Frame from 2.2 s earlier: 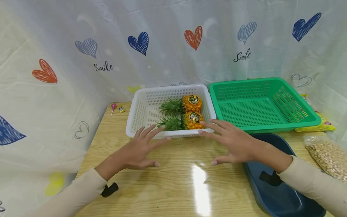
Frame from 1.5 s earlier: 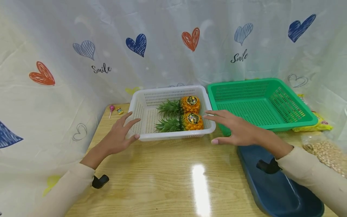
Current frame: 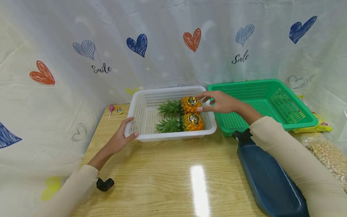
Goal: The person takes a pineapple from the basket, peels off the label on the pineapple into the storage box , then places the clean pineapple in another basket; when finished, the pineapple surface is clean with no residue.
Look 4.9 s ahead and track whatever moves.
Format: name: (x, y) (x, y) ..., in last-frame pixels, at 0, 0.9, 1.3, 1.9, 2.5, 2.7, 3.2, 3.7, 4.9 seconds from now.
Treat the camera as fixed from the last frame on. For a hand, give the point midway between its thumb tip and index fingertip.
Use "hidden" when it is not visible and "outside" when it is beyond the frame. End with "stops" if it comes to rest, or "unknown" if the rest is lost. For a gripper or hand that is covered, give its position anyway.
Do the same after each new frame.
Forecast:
right hand: (196, 103) (186, 97) (182, 99) (182, 103) stops

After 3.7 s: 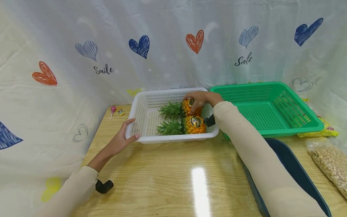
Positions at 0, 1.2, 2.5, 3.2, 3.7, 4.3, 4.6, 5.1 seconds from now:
small orange pineapple with green crown: (185, 108) (185, 108) (187, 103) (189, 104) (191, 120) (193, 145) (192, 154) (189, 164)
round black and yellow label: (192, 102) (192, 102) (197, 97) (203, 97) (207, 112) (210, 140) (209, 149) (204, 160)
right hand: (185, 106) (185, 106) (188, 102) (192, 102) (195, 118) (198, 143) (196, 152) (193, 163)

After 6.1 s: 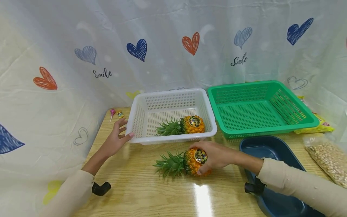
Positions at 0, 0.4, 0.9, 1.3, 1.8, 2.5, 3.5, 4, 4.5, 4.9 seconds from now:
left hand: (127, 125) (120, 124) (158, 147) (175, 158) (179, 162) stops
right hand: (192, 160) (192, 160) (192, 161) (192, 161) (192, 161) (191, 160) (195, 155) (196, 155) (198, 155) (199, 155)

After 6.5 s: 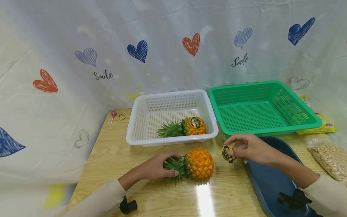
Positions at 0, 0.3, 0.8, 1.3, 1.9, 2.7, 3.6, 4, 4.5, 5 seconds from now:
round black and yellow label: (229, 154) (240, 153) (250, 153) (253, 154) (252, 158) stops
right hand: (227, 149) (237, 148) (247, 147) (251, 148) (249, 153) (252, 151) (220, 153) (207, 154) (198, 155) (192, 159)

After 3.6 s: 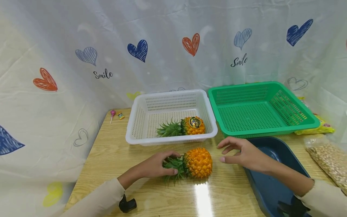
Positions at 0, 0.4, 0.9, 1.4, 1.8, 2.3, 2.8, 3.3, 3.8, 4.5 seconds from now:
small orange pineapple with green crown: (189, 165) (189, 164) (188, 164) (188, 163) (188, 164) (189, 164) (193, 163) (202, 162) (215, 148) (231, 118)
right hand: (219, 153) (206, 154) (197, 155) (192, 158) (191, 160) (191, 162) (196, 161) (206, 159) (221, 145) (236, 115)

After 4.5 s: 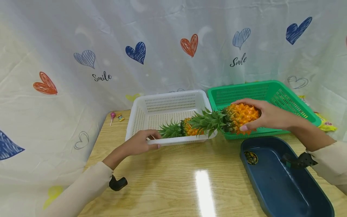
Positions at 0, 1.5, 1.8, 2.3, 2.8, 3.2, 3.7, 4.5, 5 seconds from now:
small orange pineapple with green crown: (230, 119) (254, 95) (250, 99) (247, 100) (245, 101) (245, 102) stops
right hand: (236, 115) (262, 89) (257, 92) (255, 94) (252, 95) (253, 97) (252, 99) (253, 98) (253, 96)

